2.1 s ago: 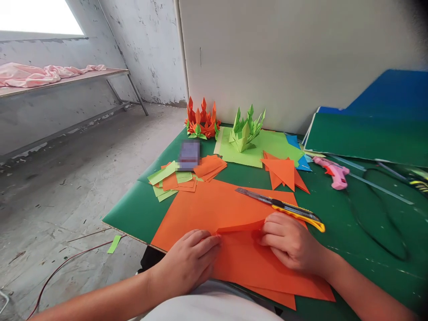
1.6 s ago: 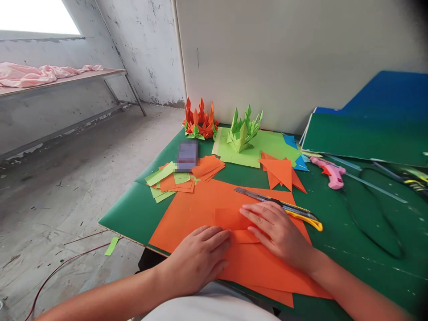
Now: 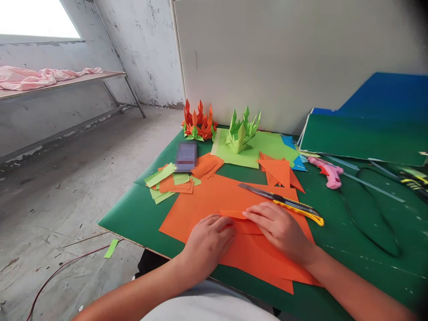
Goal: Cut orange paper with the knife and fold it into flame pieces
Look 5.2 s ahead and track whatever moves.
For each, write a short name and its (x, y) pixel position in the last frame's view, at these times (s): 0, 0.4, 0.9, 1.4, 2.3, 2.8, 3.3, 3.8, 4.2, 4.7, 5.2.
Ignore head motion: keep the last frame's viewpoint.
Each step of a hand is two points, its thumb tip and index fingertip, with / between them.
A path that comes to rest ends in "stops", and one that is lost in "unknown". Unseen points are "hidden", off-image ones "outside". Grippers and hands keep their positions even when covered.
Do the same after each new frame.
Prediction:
left hand: (234, 232)/(237, 235) (233, 236)/(236, 239) (233, 236)/(237, 235) (232, 234)/(236, 235) (231, 233)/(239, 230) (229, 234)/(237, 228) (231, 234)/(240, 229) (231, 236)/(240, 224) stops
right hand: (258, 218)/(241, 214) (258, 223)/(241, 217) (258, 224)/(242, 218) (261, 223)/(243, 218) (261, 225)/(242, 218) (261, 226)/(242, 219) (261, 225)/(243, 219) (259, 226)/(242, 218) (251, 226)/(237, 212) (253, 225)/(239, 214) (269, 215)/(259, 213)

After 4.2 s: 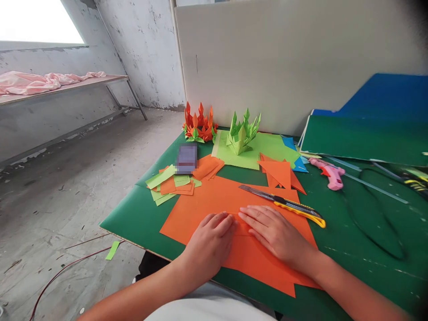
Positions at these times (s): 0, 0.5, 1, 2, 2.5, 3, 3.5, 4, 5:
small folded orange paper: (240, 225) (241, 225) (243, 225) (243, 226) (246, 226) stops
left hand: (230, 236)/(241, 227) (230, 238)/(240, 226) (229, 239)/(240, 227) (235, 240)/(243, 233) (254, 259)/(251, 231) (252, 260)/(252, 229) (252, 258)/(253, 232) (251, 256)/(254, 233) (254, 258)/(248, 233)
right hand: (252, 228)/(238, 214) (254, 227)/(240, 215) (270, 217)/(261, 215) (256, 233)/(244, 218) (256, 234)/(247, 219) (258, 236)/(249, 218) (262, 238)/(253, 232) (262, 235)/(256, 222) (252, 242)/(239, 215)

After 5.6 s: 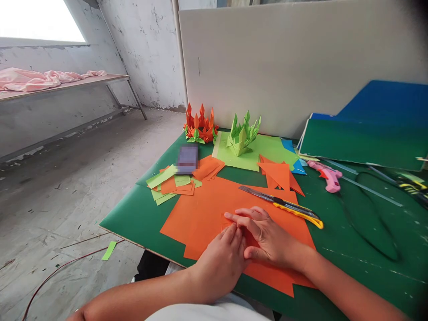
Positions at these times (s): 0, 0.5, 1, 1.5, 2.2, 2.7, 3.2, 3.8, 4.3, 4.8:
small folded orange paper: (246, 234) (246, 228) (248, 229) (245, 228) (238, 230) (246, 227) (245, 224) (247, 217) (247, 217) (241, 225)
left hand: (242, 262)/(244, 247) (245, 256)/(245, 240) (239, 244)/(247, 242) (242, 246)/(251, 245) (233, 223)/(234, 215) (245, 221)/(249, 212) (252, 240)/(251, 219) (249, 231)/(244, 231) (248, 233)/(229, 236) (243, 226)/(241, 217)
right hand: (245, 258)/(227, 217) (244, 238)/(230, 213) (254, 213)/(247, 208) (250, 222)/(243, 204) (251, 224)/(239, 226) (254, 225)/(244, 224) (251, 225)/(248, 231) (254, 225)/(254, 225) (254, 228)/(261, 232) (247, 231)/(256, 236)

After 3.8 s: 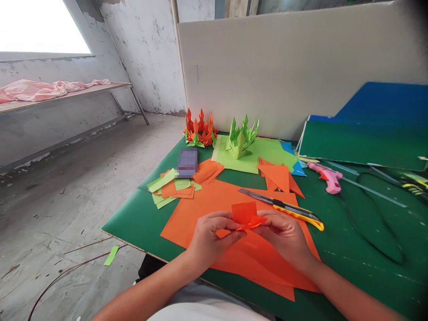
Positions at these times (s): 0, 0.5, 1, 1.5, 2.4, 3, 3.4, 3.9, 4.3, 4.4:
small folded orange paper: (245, 219) (246, 220) (240, 228) (242, 227) (243, 229) (242, 230) (242, 231) (240, 232) (248, 225) (248, 225)
left hand: (248, 233)/(243, 234) (247, 236)/(228, 239) (242, 229)/(239, 220) (242, 228)/(239, 223) (241, 225)/(238, 228) (237, 223)/(236, 228) (233, 223)/(236, 225) (245, 235)/(243, 220) (244, 236)/(239, 211) (244, 235)/(239, 212)
right hand: (253, 227)/(253, 228) (252, 230)/(260, 235) (246, 233)/(254, 239) (249, 228)/(249, 230) (249, 229)/(251, 234) (254, 227)/(254, 231) (247, 229)/(249, 234) (241, 237)/(244, 245) (248, 231)/(242, 228) (248, 230)/(242, 229)

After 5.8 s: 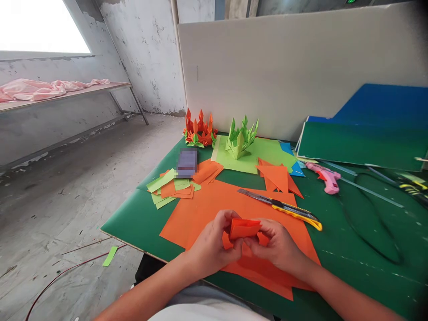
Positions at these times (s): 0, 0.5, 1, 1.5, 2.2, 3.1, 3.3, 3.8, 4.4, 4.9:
small folded orange paper: (244, 229) (254, 220) (248, 225) (241, 224) (237, 223) (239, 225) (240, 225) (238, 224) (235, 223) (234, 222)
left hand: (237, 241)/(238, 223) (232, 233)/(234, 214) (234, 229)/(238, 230) (229, 228)/(236, 232) (234, 230)/(232, 238) (236, 236)/(232, 234) (236, 234)/(234, 239) (230, 229)/(227, 230) stops
right hand: (244, 239)/(238, 235) (253, 230)/(248, 232) (248, 232)/(244, 224) (257, 228)/(247, 233) (249, 230)/(245, 233) (246, 236)/(247, 237) (248, 235)/(247, 239) (247, 228)/(253, 236) (245, 229)/(254, 233) (248, 236)/(237, 233)

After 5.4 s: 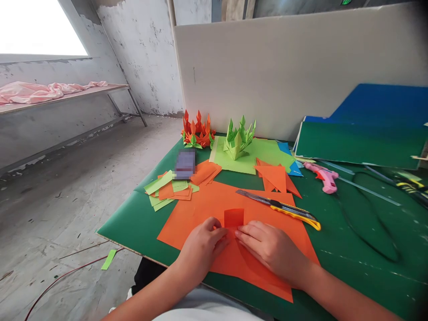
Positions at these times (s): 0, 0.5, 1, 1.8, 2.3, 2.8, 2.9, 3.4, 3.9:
left hand: (226, 235)/(230, 236) (226, 233)/(228, 242) (227, 238)/(222, 238) (222, 229)/(224, 237) (227, 232)/(228, 233) (226, 231)/(230, 228) (225, 231)/(227, 228) (225, 228)/(227, 234) (216, 230)/(224, 232)
right hand: (246, 238)/(235, 233) (245, 238)/(235, 233) (246, 238)/(235, 233) (246, 239)/(237, 237) stops

